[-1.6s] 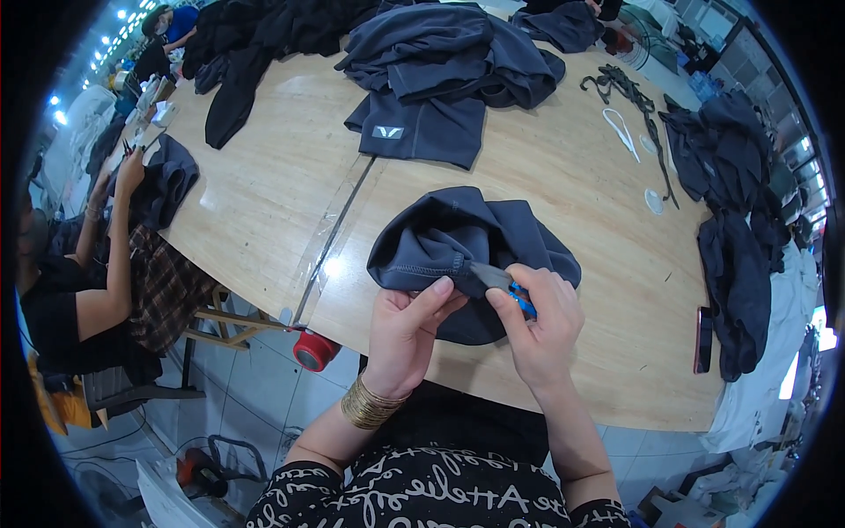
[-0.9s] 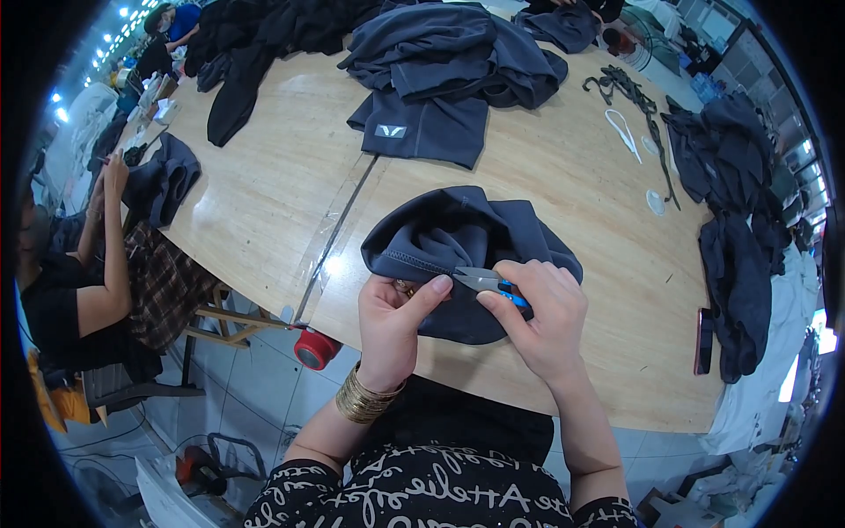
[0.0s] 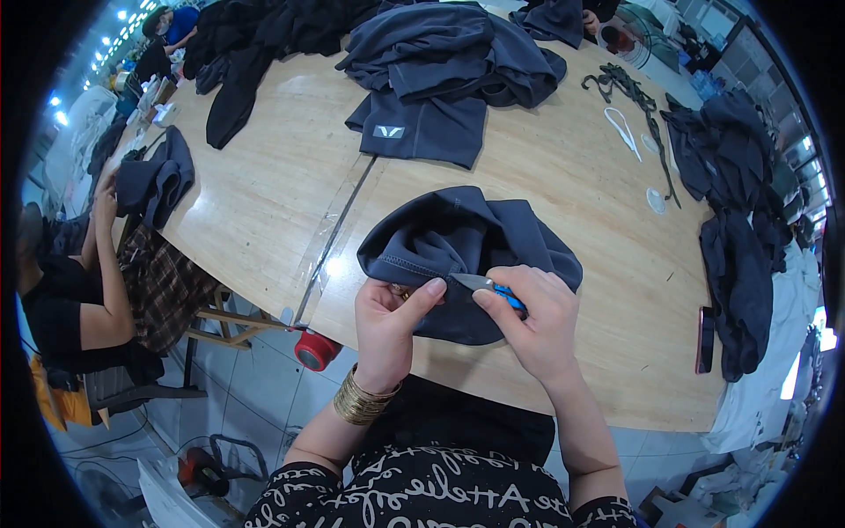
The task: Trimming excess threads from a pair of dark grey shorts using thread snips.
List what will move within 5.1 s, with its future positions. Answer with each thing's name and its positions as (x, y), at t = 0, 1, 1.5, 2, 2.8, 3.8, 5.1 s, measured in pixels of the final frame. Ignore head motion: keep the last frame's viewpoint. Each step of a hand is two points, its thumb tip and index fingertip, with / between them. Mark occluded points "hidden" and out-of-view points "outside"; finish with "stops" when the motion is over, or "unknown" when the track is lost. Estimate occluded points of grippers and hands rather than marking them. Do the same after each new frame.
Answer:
dark grey shorts: (470, 248) (466, 256) (546, 272) (515, 265) (551, 275) (552, 281) (537, 272)
blue-handled thread snips: (488, 289) (590, 256) (672, 291) (613, 259) (566, 310) (636, 332) (654, 361)
left hand: (438, 282)/(429, 259) (346, 246)/(316, 212) (428, 238)/(440, 229) (393, 244)/(393, 228) (459, 286)/(472, 268) (508, 348)/(522, 315) (501, 145)/(486, 151)
right hand: (474, 295)/(494, 276) (572, 256)/(577, 256) (651, 276)/(648, 275) (597, 254)/(602, 255) (558, 293)/(559, 309) (614, 327)/(623, 313) (627, 372)/(635, 363)

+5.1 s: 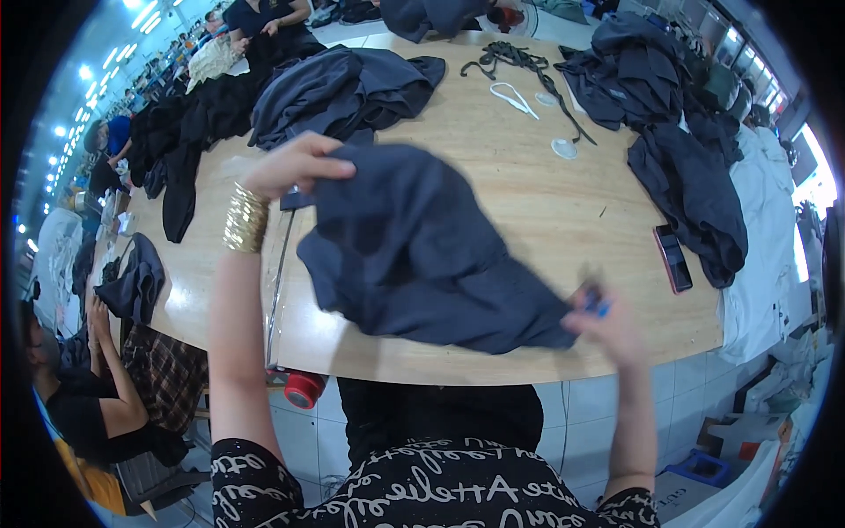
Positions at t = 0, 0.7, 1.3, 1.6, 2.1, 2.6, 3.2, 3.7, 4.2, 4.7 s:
dark grey shorts: (420, 257) (431, 227) (431, 278) (422, 275) (435, 255) (454, 240) (455, 234) (456, 236) (463, 245) (466, 254)
blue-handled thread snips: (594, 298) (473, 386) (509, 337) (553, 298) (474, 361) (521, 343) (575, 261) (565, 269) (555, 284) (515, 316)
left hand: (352, 167)/(348, 176) (309, 234)/(318, 216) (360, 315)/(347, 281) (327, 308)/(332, 292) (337, 333)/(353, 301) (381, 338)/(394, 305) (368, 253)/(379, 262) (390, 276)/(385, 273) (462, 280)/(469, 289) (476, 304)/(474, 312)
right hand: (565, 319)/(575, 307) (485, 374)/(470, 365) (510, 342)/(511, 308) (553, 304)/(555, 276) (474, 365)/(466, 337) (512, 352)/(516, 314) (553, 262)/(552, 265) (543, 264)/(545, 273) (531, 287)/(538, 291) (502, 315)/(505, 300)

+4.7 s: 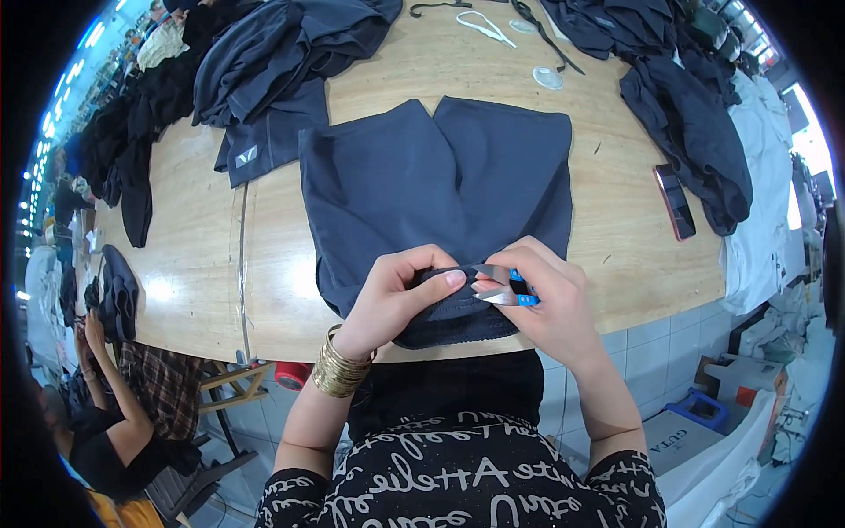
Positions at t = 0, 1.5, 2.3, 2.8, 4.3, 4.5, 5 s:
left hand: (460, 276)/(458, 283) (460, 278)/(462, 288) (457, 273)/(461, 288) (456, 268)/(460, 284) (459, 261)/(433, 295) stops
right hand: (493, 285)/(495, 269) (497, 302)/(518, 278) (503, 290)/(526, 279) (502, 297)/(526, 282) (485, 304)/(508, 284) (485, 300)/(505, 284) (491, 308)/(513, 290)

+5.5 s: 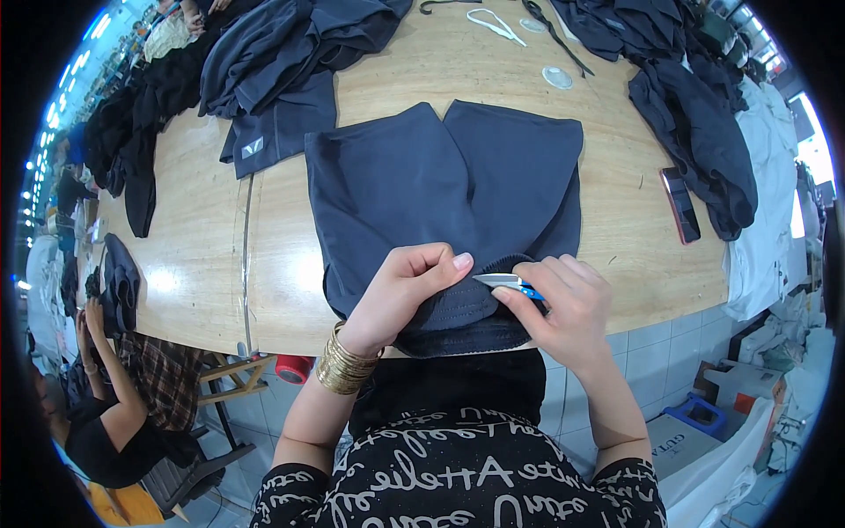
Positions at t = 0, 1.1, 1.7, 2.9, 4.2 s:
blue-handled thread snips: (512, 284) (534, 277) (522, 286) (503, 308) (502, 312)
left hand: (467, 253)/(437, 291) (454, 246)/(445, 285) (467, 281)/(452, 278) (464, 283)/(462, 300) (472, 286)/(463, 276)
right hand: (498, 290)/(522, 280) (505, 296)/(525, 266) (486, 302)/(496, 281) (491, 321)/(511, 295) (490, 324)/(509, 300)

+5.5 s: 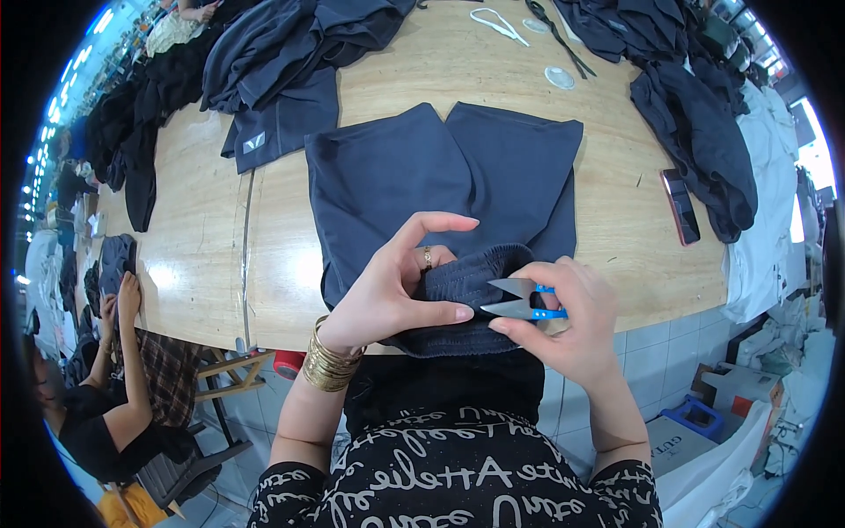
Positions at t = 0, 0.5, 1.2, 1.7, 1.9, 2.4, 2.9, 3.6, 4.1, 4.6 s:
blue-handled thread snips: (527, 300) (511, 311) (525, 305) (518, 307) (511, 303) (531, 300) (523, 301) (552, 312) (523, 336) (545, 345)
left hand: (471, 314)/(471, 223) (480, 305)/(470, 220) (478, 309)/(473, 223) (472, 311)/(474, 226) (475, 304)/(473, 224) (472, 298)/(467, 220) (469, 300)/(468, 224) (453, 300)/(470, 226) (457, 279)/(464, 220) (459, 281)/(459, 219)
right hand: (504, 309)/(522, 288) (506, 309)/(509, 292) (511, 302)/(518, 285) (511, 302)/(515, 287) (510, 303)/(514, 282) (516, 315)/(534, 292) (511, 313)/(531, 292) (503, 300)/(504, 279) (489, 324)/(485, 301) (503, 327)/(493, 313)

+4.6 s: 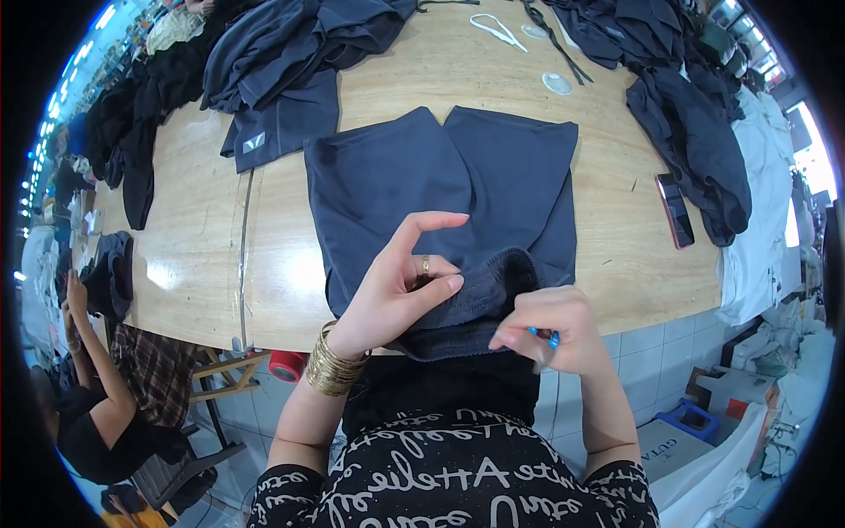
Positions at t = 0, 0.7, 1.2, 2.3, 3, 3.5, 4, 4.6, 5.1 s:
blue-handled thread snips: (543, 343) (534, 339) (544, 327) (519, 294) (518, 316) (519, 317) (519, 314) (521, 311) (525, 290)
left hand: (458, 280)/(458, 220) (455, 276)/(455, 218) (446, 279)/(452, 214) (455, 291)/(462, 223) (459, 284)/(466, 243) (460, 285)/(467, 244) (461, 284)/(471, 243) (457, 281)/(464, 240) (457, 279)/(464, 239)
right hand: (501, 326)/(492, 312) (500, 335)/(488, 322) (515, 325)/(493, 317) (486, 300)/(489, 274) (506, 308)/(505, 335) (508, 312)/(507, 338) (507, 308)/(509, 336) (508, 319)/(511, 329) (504, 310)/(532, 283)

